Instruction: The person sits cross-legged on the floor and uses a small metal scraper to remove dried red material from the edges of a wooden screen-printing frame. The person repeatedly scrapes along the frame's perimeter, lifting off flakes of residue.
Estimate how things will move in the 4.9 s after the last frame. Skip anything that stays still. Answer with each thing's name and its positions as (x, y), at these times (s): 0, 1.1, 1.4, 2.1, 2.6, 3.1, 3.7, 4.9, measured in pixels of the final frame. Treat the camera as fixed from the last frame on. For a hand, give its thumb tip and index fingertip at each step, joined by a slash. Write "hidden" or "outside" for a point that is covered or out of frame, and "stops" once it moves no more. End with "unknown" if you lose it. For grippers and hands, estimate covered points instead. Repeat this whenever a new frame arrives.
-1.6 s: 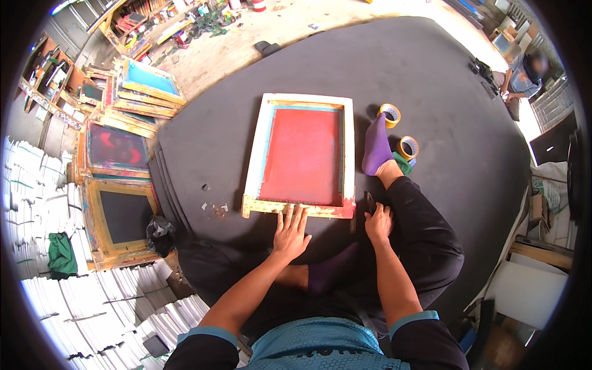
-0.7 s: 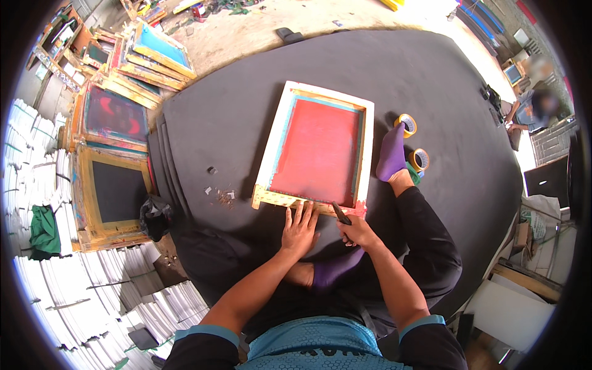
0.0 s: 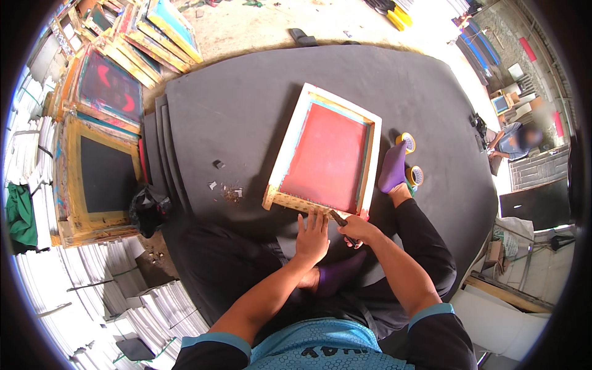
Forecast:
dark-handled metal scraper tool: (340, 221) (340, 222) (338, 221) (330, 228) (330, 224) (336, 220) (337, 216) (331, 228)
right hand: (338, 230)/(344, 233) (337, 227)/(340, 228) (335, 229)/(341, 235) (328, 233)/(332, 234) (326, 231)/(330, 232) (331, 230)/(339, 233) (341, 224)/(345, 231) (324, 235)/(326, 235)

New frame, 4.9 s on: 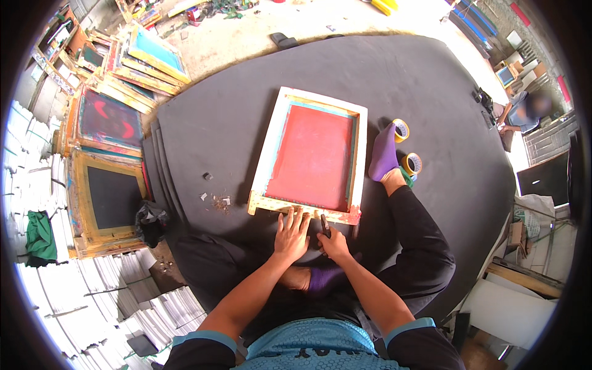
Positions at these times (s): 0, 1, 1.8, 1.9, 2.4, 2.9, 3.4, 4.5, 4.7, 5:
right hand: (319, 235)/(322, 235) (317, 235)/(326, 239) (322, 235)/(338, 239) (322, 236)/(338, 241) (323, 241)/(338, 233) (336, 231)/(338, 226) (331, 224)/(334, 221) (330, 229)/(334, 230) (323, 231)/(330, 230) (317, 234)/(326, 234)

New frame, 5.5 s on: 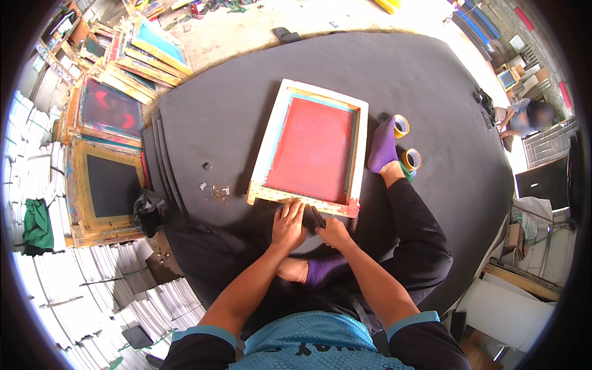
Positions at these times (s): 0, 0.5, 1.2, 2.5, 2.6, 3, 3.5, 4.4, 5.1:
dark-handled metal scraper tool: (319, 219) (322, 215) (328, 215) (319, 224) (320, 224) (323, 215) (320, 215) (359, 199) (360, 203)
left hand: (299, 224)/(301, 203) (317, 218)/(317, 216) (325, 208)/(330, 216) (303, 213)/(299, 213) (302, 212)/(298, 209) (303, 209)/(301, 196) (304, 212)/(302, 197) (299, 215)/(299, 206) (304, 196)/(306, 194)
right hand: (317, 227)/(324, 230) (321, 227)/(330, 232) (328, 223)/(337, 225) (318, 232)/(326, 233) (318, 232)/(326, 232) (320, 224)/(329, 225) (317, 222)/(323, 222) (354, 209)/(361, 207) (354, 217)/(365, 210)

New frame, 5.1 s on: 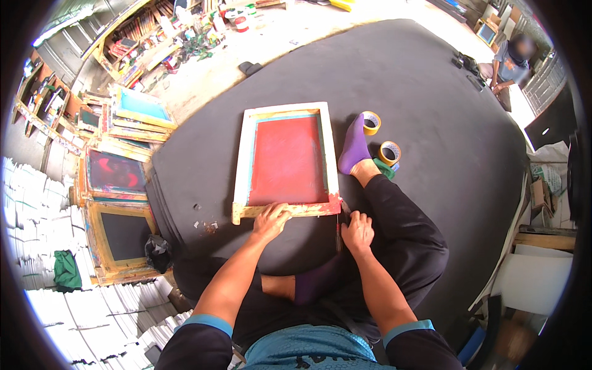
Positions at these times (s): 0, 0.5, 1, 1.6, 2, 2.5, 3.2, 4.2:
wooden screen-printing frame with red mesh: (286, 160) (286, 155) (273, 154) (278, 155) (278, 155) (279, 156) (278, 156) hidden
dark-handled metal scraper tool: (346, 212) (362, 213) (342, 214) (316, 215) (302, 214) (302, 213) (312, 215) (345, 210)
left hand: (287, 217)/(287, 215) (284, 212)/(276, 194) (273, 211)/(263, 198) (284, 213)/(275, 201) (283, 213)/(275, 200) (283, 213)/(276, 200) (292, 225)/(291, 203) unknown
right hand: (343, 227)/(353, 217) (351, 224)/(358, 224) (338, 225)/(347, 220) (313, 226)/(319, 221) (300, 221)/(308, 218) (302, 223)/(308, 218) (312, 225)/(318, 219) (340, 219)/(345, 217)

